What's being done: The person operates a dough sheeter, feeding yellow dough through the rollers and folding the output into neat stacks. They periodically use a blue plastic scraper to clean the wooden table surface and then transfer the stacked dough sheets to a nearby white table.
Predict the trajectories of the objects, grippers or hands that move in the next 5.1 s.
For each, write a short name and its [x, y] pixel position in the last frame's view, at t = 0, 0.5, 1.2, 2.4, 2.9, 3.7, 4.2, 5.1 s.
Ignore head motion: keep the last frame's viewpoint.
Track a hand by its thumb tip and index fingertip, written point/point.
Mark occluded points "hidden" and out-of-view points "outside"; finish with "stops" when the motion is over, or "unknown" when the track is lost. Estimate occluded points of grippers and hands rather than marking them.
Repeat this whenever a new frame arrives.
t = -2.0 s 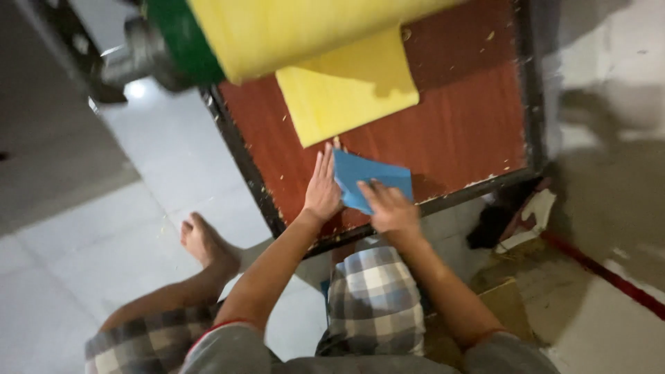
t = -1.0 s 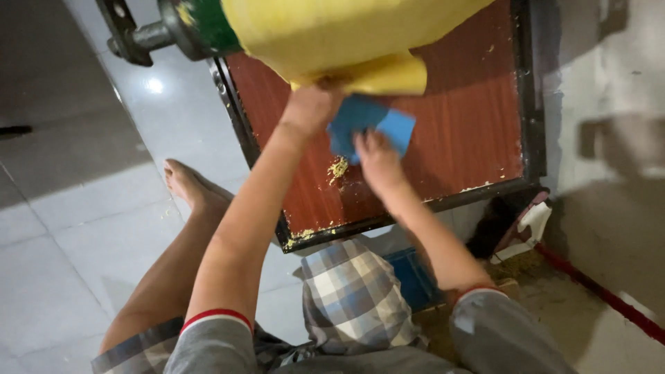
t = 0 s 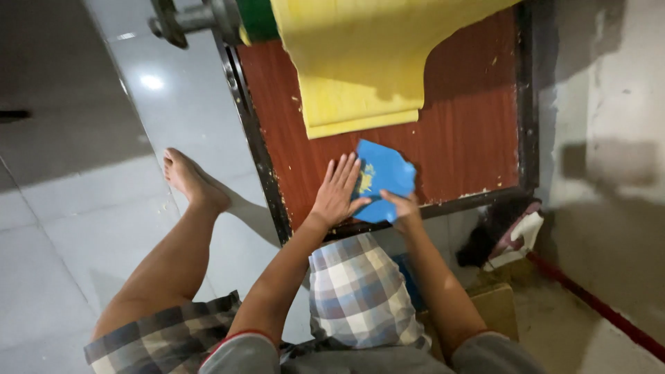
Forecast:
blue plastic scraper: [383, 180] [395, 94] [391, 173] [361, 184] stops
yellow dough sheet: [364, 57] [364, 57] [364, 57] [364, 57] [364, 57] [386, 36] [377, 32] [375, 62]
left hand: [372, 197]/[356, 156] [337, 190]/[315, 160] [291, 221]/[263, 205] [261, 192]/[241, 153] [280, 188]/[267, 149] [304, 70]/[297, 64] [306, 77]/[292, 89] [301, 49]/[292, 62]
right hand: [372, 186]/[387, 176] [396, 100]/[412, 95] [391, 179]/[410, 173] [465, 306]/[461, 315] [504, 278]/[501, 272] [463, 31]/[479, 7] [429, 71]/[434, 61] [493, 13]/[498, 5]

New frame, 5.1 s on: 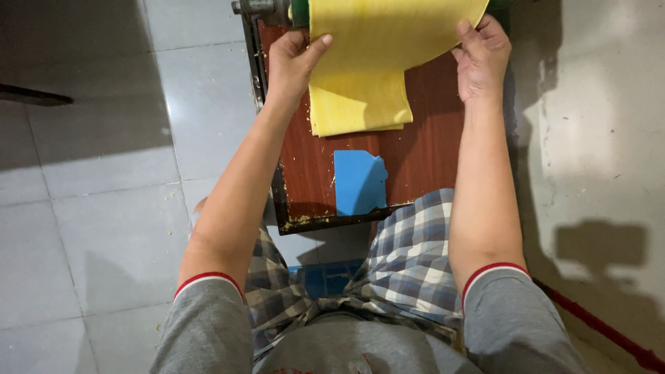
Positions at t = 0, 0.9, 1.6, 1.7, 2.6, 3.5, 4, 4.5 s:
yellow dough sheet: [379, 54] [394, 11] [382, 49] [384, 50] [382, 39] [385, 53] [380, 64] [375, 52]
left hand: [329, 38]/[321, 48] [333, 66]/[338, 63] [325, 96]/[322, 91] [338, 90]/[320, 66] [338, 37]/[328, 54] [335, 109]/[319, 108] [332, 134]/[318, 135] [335, 56]/[295, 30]
right hand: [459, 25]/[464, 23] [448, 55]/[450, 46] [424, 92]/[426, 74] [425, 73]/[442, 67] [443, 35]/[447, 31] [399, 104]/[409, 102] [394, 135]/[419, 130] [427, 44]/[446, 19]

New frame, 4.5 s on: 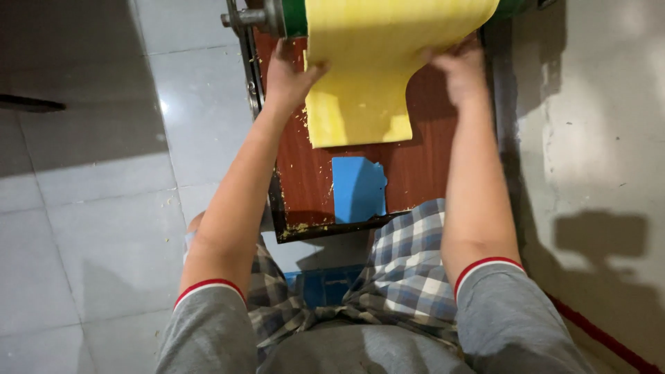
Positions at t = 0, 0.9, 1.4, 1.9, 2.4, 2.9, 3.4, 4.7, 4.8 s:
yellow dough sheet: [369, 62] [375, 68] [374, 72] [373, 79] [365, 79] [357, 73] [369, 73] [371, 84] [370, 84]
left hand: [329, 66]/[288, 40] [332, 68]/[297, 84] [332, 107]/[314, 112] [328, 132]/[313, 130] [318, 122]/[292, 101] [335, 53]/[334, 51] [333, 88]/[297, 98] [331, 155]/[313, 148] [331, 156]/[312, 148]
right hand: [421, 54]/[440, 30] [427, 58]/[431, 45] [404, 96]/[414, 90] [394, 120]/[405, 115] [405, 101]/[428, 86] [447, 32]/[449, 23] [421, 73]/[421, 67] [396, 141]/[417, 134] [397, 141]/[420, 134]

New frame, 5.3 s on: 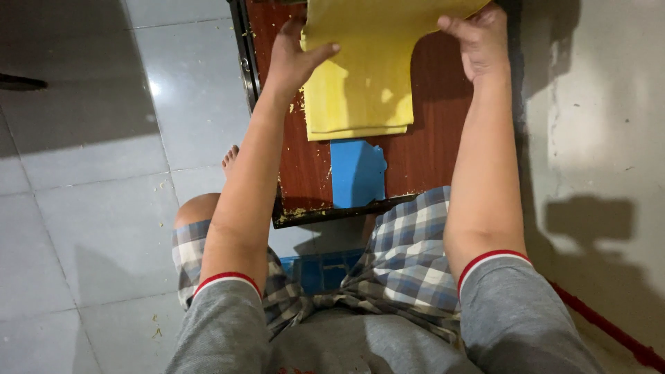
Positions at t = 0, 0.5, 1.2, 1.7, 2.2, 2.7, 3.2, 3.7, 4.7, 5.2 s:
yellow dough sheet: [364, 60] [365, 58] [375, 64] [376, 59] [373, 67] [363, 68] [361, 66] [373, 72] [367, 80] [360, 85]
left hand: [338, 47]/[313, 17] [331, 20]/[326, 29] [332, 88]/[329, 95] [333, 119]/[320, 123] [334, 133]/[313, 130] [324, 81]/[287, 63] [338, 29]/[309, 47] [334, 79]/[309, 94] [333, 134]/[308, 127] [318, 101]/[292, 94]
right hand: [439, 20]/[456, 10] [459, 6]/outside [414, 77]/[437, 76] [402, 115]/[414, 109] [398, 129]/[418, 128] [420, 51]/[450, 22] [448, 13]/[455, 6] [414, 74]/[425, 65] [390, 129]/[421, 117] [407, 103]/[438, 84]

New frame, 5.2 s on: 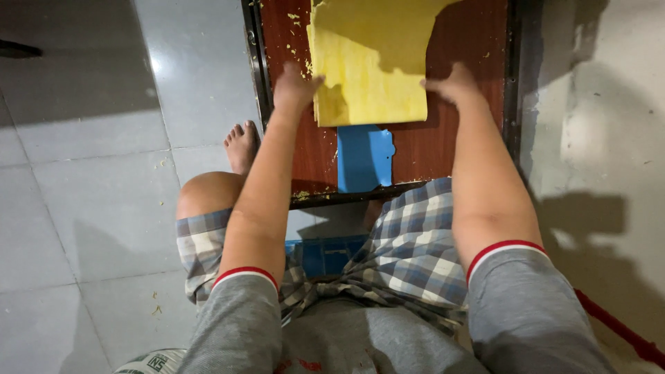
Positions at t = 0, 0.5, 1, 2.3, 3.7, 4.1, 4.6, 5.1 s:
yellow dough sheet: [371, 62] [372, 58] [373, 53] [380, 59] [375, 53] [380, 59] [384, 59] [377, 63]

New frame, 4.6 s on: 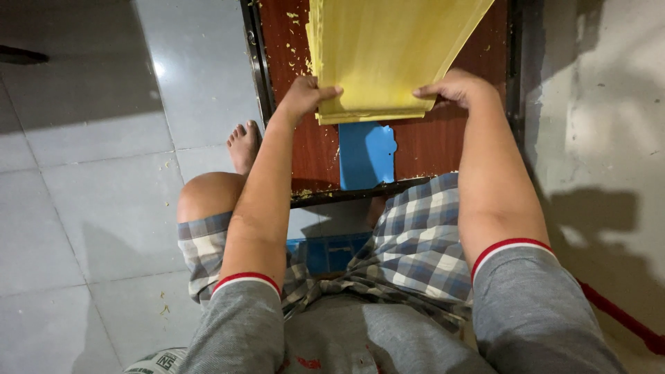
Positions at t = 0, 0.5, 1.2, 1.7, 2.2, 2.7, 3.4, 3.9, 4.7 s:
yellow dough sheet: [382, 57] [375, 61] [371, 61] [380, 56] [386, 61] [379, 66] [375, 62] [425, 87] [461, 112]
left hand: [341, 90]/[331, 92] [340, 111]/[318, 113] [349, 14]/outside [352, 13]/outside [350, 87]/[321, 87] [322, 83]/[322, 96] [341, 66]/[319, 83] [389, 52]/[371, 64] [356, 141]/[350, 123]
right hand: [412, 96]/[425, 96] [413, 102]/[430, 98] [466, 7]/outside [467, 14]/outside [424, 83]/[433, 81] [441, 88]/[433, 87] [403, 57]/[416, 63] [466, 80]/[468, 78] [483, 128]/[540, 115]

